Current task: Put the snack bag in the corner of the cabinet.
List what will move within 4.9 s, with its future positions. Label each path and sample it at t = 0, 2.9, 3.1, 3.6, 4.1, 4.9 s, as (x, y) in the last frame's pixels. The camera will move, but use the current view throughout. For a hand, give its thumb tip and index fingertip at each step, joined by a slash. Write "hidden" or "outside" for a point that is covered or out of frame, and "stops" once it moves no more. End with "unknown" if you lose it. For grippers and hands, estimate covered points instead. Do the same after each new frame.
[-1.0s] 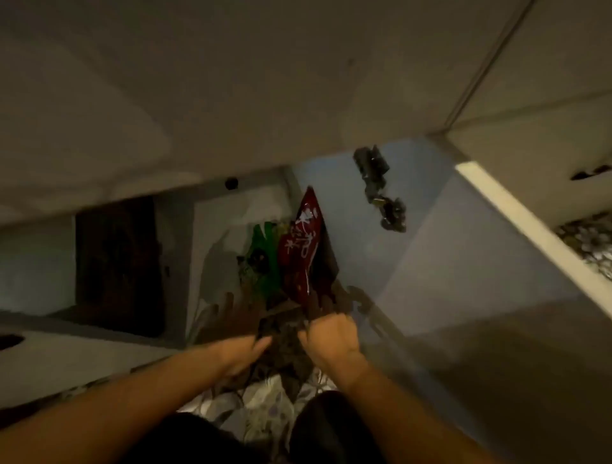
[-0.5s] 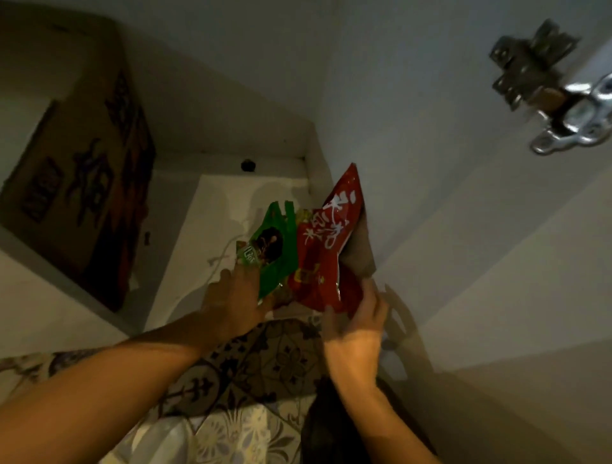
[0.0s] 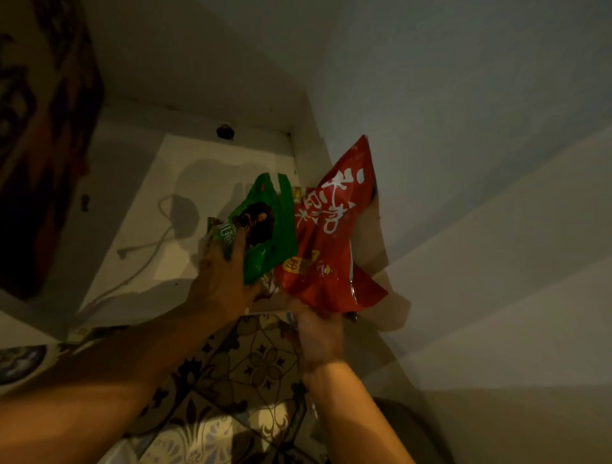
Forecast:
red snack bag: (331, 239) (292, 122) (300, 129) (320, 133) stops
green snack bag: (258, 230) (255, 117) (258, 121) (263, 126) stops
left hand: (267, 281)/(239, 225) (254, 165)/(244, 131) (254, 179)/(233, 143) (246, 235)/(230, 224) (234, 274)/(225, 235) unknown
right hand: (285, 297)/(308, 287) (275, 171)/(280, 175) (283, 189)/(291, 189) (268, 231)/(276, 217) (261, 255)/(277, 233) unknown

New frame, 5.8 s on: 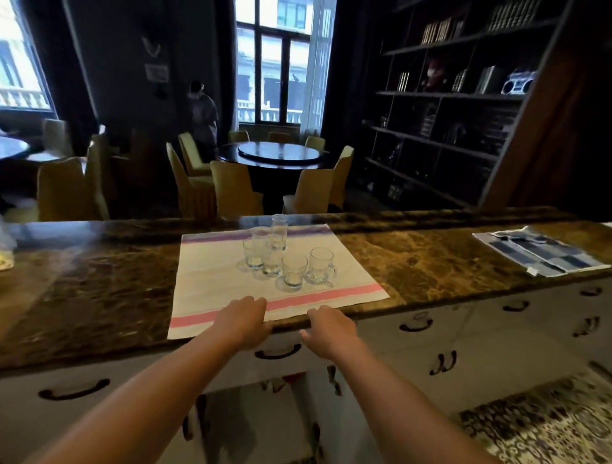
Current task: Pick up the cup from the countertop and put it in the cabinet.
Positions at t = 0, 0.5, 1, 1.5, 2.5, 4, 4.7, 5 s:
tall straight glass: (279, 232) (279, 232) (279, 232) (279, 232) (285, 235) (308, 225) stops
tall straight glass: (272, 256) (272, 256) (272, 256) (272, 256) (275, 256) (294, 224) stops
left hand: (276, 320)/(265, 304) (277, 292)/(269, 279) (272, 232)/(268, 220) (284, 233)/(274, 228) (284, 248)/(286, 238) (303, 221)/(301, 211) (301, 208)/(296, 198) (289, 208)/(280, 197)
right hand: (300, 328)/(311, 320) (296, 296)/(302, 290) (295, 238)/(296, 232) (289, 229)/(289, 224) (284, 234)/(276, 221) (310, 219)/(303, 210) (308, 210)/(304, 199) (297, 209)/(298, 198)

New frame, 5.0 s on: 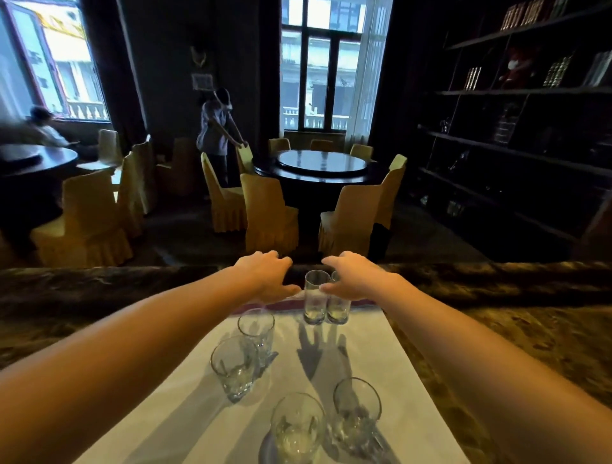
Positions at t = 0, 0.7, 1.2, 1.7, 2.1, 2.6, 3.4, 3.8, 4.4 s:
short glass tumbler: (235, 368) (235, 368) (235, 368) (238, 368) (236, 372) (240, 360) (322, 318) (318, 319) (316, 326)
short glass tumbler: (297, 428) (297, 428) (297, 428) (299, 427) (296, 425) (295, 384) (360, 320) (349, 322) (349, 325)
left hand: (301, 289)/(290, 261) (255, 344)/(240, 315) (257, 367)/(241, 338) (260, 384)/(262, 332) (247, 394)/(259, 342) (252, 383)/(265, 330) (340, 331)/(343, 285) (337, 329)/(341, 292) (335, 330)/(333, 299)
right hand: (317, 287)/(322, 261) (253, 339)/(262, 307) (246, 351)/(246, 321) (274, 455)/(271, 397) outside/(268, 416) (289, 414)/(265, 368) (352, 329)/(348, 290) (340, 334)/(336, 295) (336, 333)/(349, 309)

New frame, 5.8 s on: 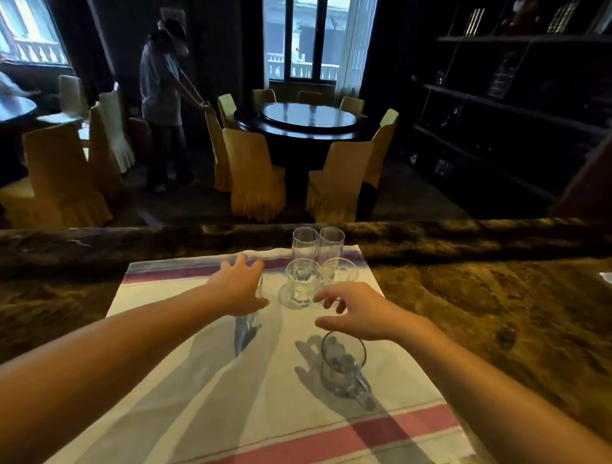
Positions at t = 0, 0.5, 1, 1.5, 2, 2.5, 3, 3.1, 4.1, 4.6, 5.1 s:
glass mug with handle: (245, 295) (244, 305) (270, 350) (295, 351) (315, 318) (318, 309) (317, 307) (317, 307) (313, 315) stops
glass mug with handle: (342, 363) (343, 366) (338, 364) (350, 340) (350, 312) (349, 310) (349, 303) (349, 304) (350, 308) stops
left hand: (271, 300)/(264, 261) (266, 317)/(274, 283) (293, 366)/(298, 327) (317, 364)/(315, 310) (338, 327)/(314, 289) (344, 318)/(316, 287) (338, 307)/(313, 285) (339, 305)/(313, 283) outside outside outside
right hand: (312, 316)/(309, 297) (327, 378)/(321, 328) (310, 367)/(330, 321) (328, 342)/(354, 298) (333, 315)/(357, 282) (329, 317)/(352, 284) (342, 312)/(363, 281) (343, 314)/(362, 281) outside outside outside

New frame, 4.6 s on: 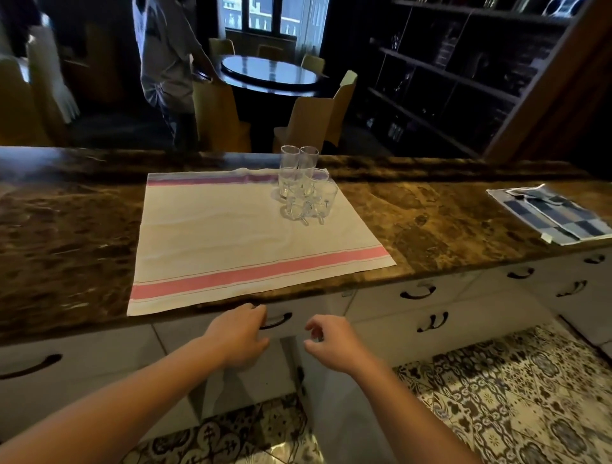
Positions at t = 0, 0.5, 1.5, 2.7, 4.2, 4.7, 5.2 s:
glass mug with handle: (299, 202) (299, 202) (299, 202) (287, 234) (275, 406) (258, 387) (249, 377)
glass mug with handle: (324, 199) (324, 199) (324, 199) (314, 231) (299, 398) (276, 382) (263, 373)
left hand: (274, 334)/(269, 318) (284, 286)/(275, 276) (308, 170)/(301, 164) (291, 242)/(298, 211) (275, 421)/(289, 380) unknown
right hand: (302, 337)/(302, 320) (301, 289)/(301, 278) (315, 177)/(312, 164) (304, 238)/(304, 209) (292, 413)/(290, 376) unknown

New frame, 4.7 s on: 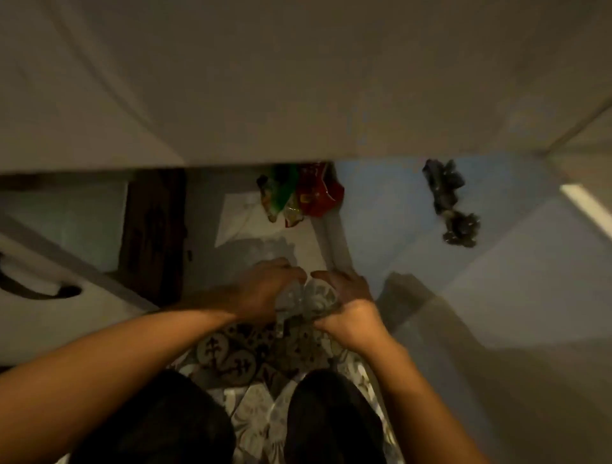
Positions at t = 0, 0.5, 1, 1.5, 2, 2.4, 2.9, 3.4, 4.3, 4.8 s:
glass mug with handle: (282, 300) (267, 281) (257, 266) (251, 259) (251, 251) (251, 249) (248, 246) (248, 246) hidden hidden
glass mug with handle: (324, 293) (291, 278) (277, 267) (270, 256) (267, 247) (268, 243) (271, 244) (271, 244) hidden hidden

